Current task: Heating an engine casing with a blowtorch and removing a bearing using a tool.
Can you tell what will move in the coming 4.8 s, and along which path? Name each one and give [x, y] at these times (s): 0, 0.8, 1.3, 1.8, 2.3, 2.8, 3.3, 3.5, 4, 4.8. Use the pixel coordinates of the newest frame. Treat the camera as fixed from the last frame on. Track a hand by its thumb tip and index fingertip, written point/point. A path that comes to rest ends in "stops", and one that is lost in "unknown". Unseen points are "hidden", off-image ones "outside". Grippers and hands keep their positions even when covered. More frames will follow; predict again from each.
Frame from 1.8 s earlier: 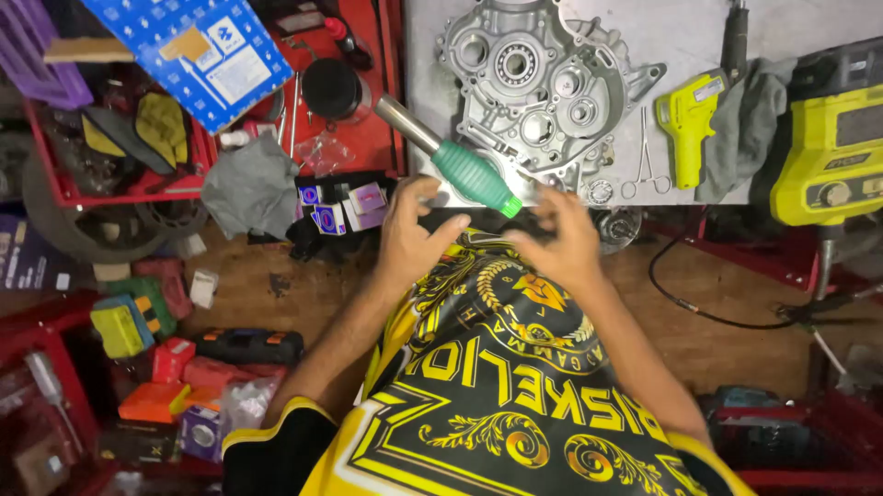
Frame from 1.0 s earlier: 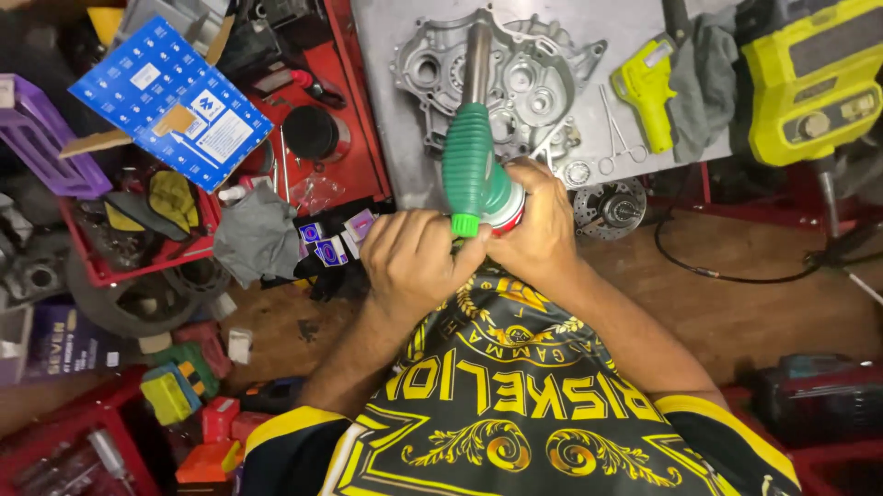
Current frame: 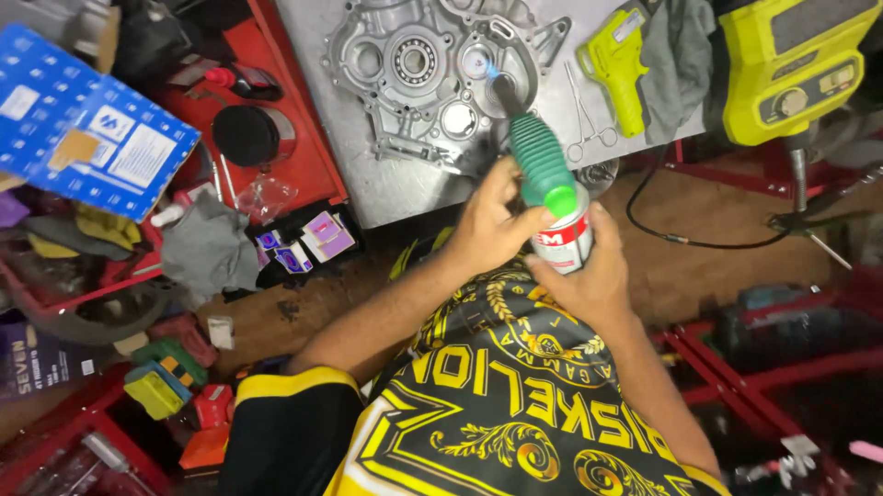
green blowtorch on gas canister: [550, 190] [524, 80] [511, 68] [514, 75] [521, 80] [527, 76] [528, 67] [523, 59] [515, 50] [504, 56]
left hand: [557, 215]/[541, 162] [504, 110]/[514, 109] [481, 90]/[499, 98] [491, 106]/[509, 105] [498, 108]/[514, 117] [498, 96]/[517, 113] [495, 87]/[516, 102] [492, 81]/[516, 90] [482, 75]/[508, 72] [471, 79]/[497, 85]
right hand: [533, 260]/[598, 207] [505, 162]/[560, 101] [494, 158]/[550, 87] [497, 169]/[547, 93] [504, 169]/[558, 99] [512, 172]/[568, 102] [508, 163]/[565, 91] [503, 155]/[559, 82] [495, 146]/[548, 71] [490, 151]/[542, 73]

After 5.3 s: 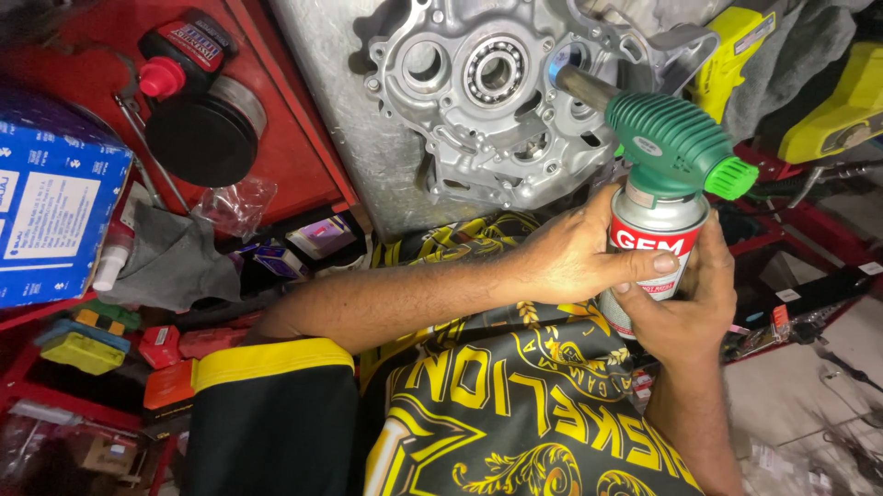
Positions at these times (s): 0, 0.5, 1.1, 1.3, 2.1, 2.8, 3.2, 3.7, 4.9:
green blowtorch on gas canister: [662, 179] [661, 187] [664, 190] [665, 189] [679, 182] [685, 169] [684, 164] [678, 162] [664, 176]
left hand: [660, 263]/[647, 194] [662, 270]/[639, 218] [663, 271]/[635, 228] [666, 270]/[637, 228] [676, 261]/[648, 221] [679, 250]/[652, 204] [677, 249]/[656, 188] [670, 248]/[649, 189] [657, 259]/[637, 200]
right hand: [621, 279]/[711, 222] [620, 285]/[706, 226] [622, 290]/[711, 235] [623, 289]/[714, 235] [630, 281]/[726, 233] [630, 272]/[731, 222] [626, 267]/[729, 217] [623, 265]/[726, 215] [619, 277]/[712, 223]

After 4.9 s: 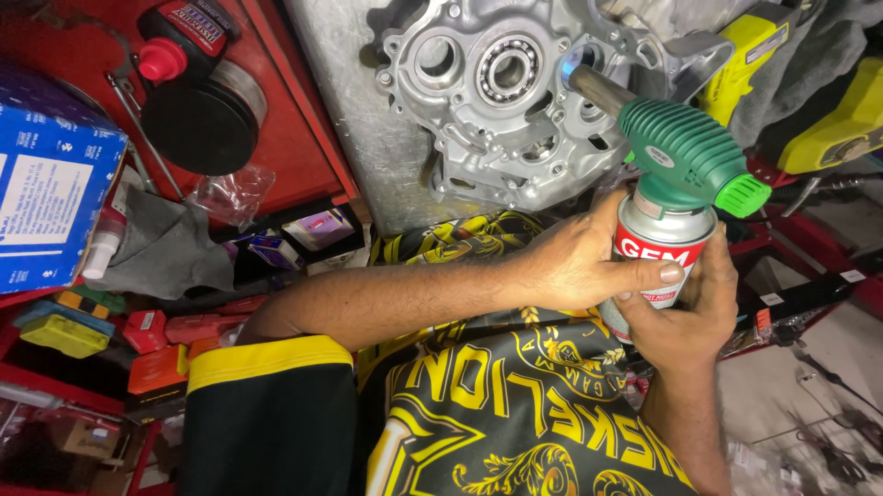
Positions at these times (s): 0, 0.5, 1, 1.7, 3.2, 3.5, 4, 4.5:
green blowtorch on gas canister: [675, 187] [671, 194] [673, 196] [684, 197] [695, 183] [696, 183] [693, 180] [688, 178]
left hand: [667, 272]/[646, 210] [666, 279]/[639, 225] [670, 279]/[639, 234] [681, 279]/[651, 232] [685, 265]/[661, 217] [683, 264]/[664, 212] [680, 263]/[659, 208] [676, 263]/[656, 202]
right hand: [622, 284]/[719, 236] [623, 291]/[715, 243] [626, 294]/[716, 246] [632, 294]/[728, 247] [633, 274]/[738, 240] [631, 270]/[737, 238] [630, 267]/[734, 236] [626, 268]/[728, 232]

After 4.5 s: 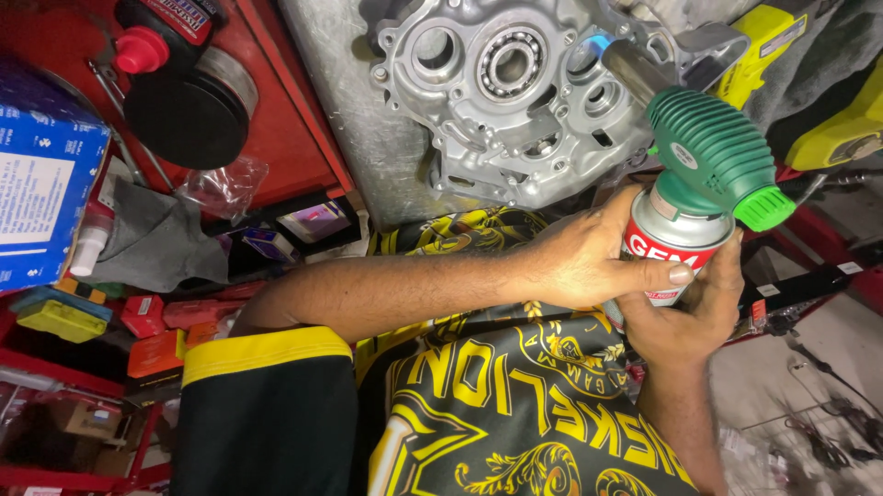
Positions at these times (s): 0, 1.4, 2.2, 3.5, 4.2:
green blowtorch on gas canister: [693, 183] [677, 188] [672, 198] [685, 202] [694, 196]
left hand: [677, 275]/[658, 207] [663, 281]/[650, 206] [665, 287]/[642, 226] [681, 288]/[653, 235] [681, 284]/[661, 223]
right hand: [624, 271]/[731, 240] [619, 280]/[720, 239] [618, 291]/[718, 247] [626, 292]/[725, 251] [629, 289]/[736, 250]

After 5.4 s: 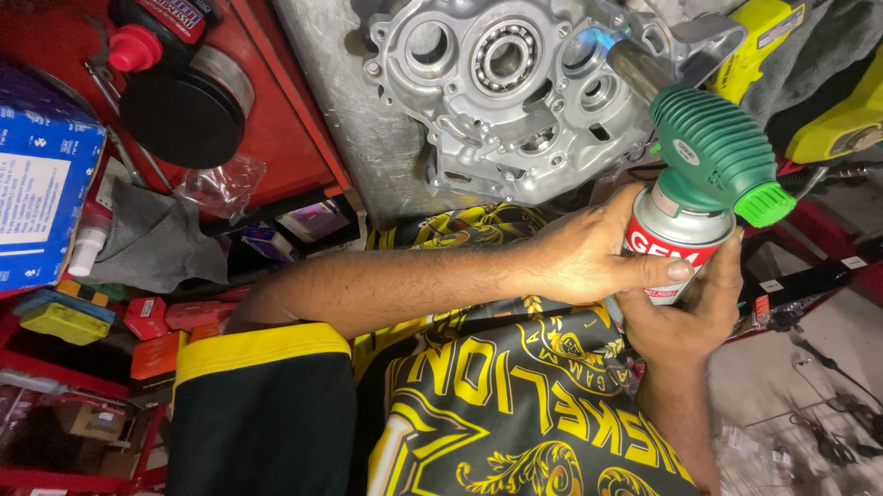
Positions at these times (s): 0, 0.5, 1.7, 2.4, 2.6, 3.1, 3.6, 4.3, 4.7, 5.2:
green blowtorch on gas canister: [694, 182] [690, 180] [677, 179] [669, 186] [669, 187] [669, 193] [672, 195] [681, 195] [685, 194] [690, 192]
left hand: [675, 273]/[659, 210] [670, 272]/[656, 202] [661, 273]/[647, 202] [660, 281]/[644, 207] [661, 281]/[644, 207] [663, 283]/[641, 220] [668, 285]/[640, 233] [674, 284]/[650, 224] stops
right hand: [623, 268]/[734, 238] [621, 265]/[731, 236] [619, 270]/[720, 232] [616, 281]/[715, 230] [618, 282]/[717, 234] [622, 287]/[717, 239] [623, 291]/[721, 244] [625, 287]/[726, 242] [625, 285]/[730, 246] [625, 278]/[731, 250]

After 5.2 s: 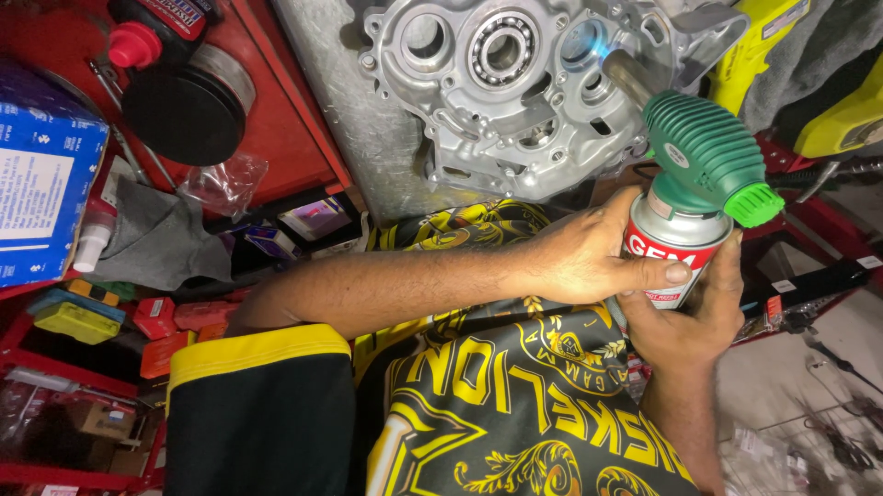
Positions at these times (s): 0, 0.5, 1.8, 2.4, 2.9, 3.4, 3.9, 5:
green blowtorch on gas canister: [690, 185] [693, 182] [682, 173] [674, 174] [669, 180] [666, 188] [671, 193] [690, 189]
left hand: [676, 275]/[655, 218] [677, 270]/[656, 211] [668, 269]/[654, 193] [662, 273]/[644, 197] [658, 279]/[642, 194] [657, 283]/[644, 210] [663, 286]/[647, 218] [680, 282]/[657, 216]
right hand: [625, 274]/[733, 244] [624, 265]/[735, 241] [622, 261]/[729, 231] [618, 264]/[724, 230] [618, 274]/[720, 231] [622, 280]/[717, 237] [623, 286]/[718, 245] [629, 283]/[734, 247]

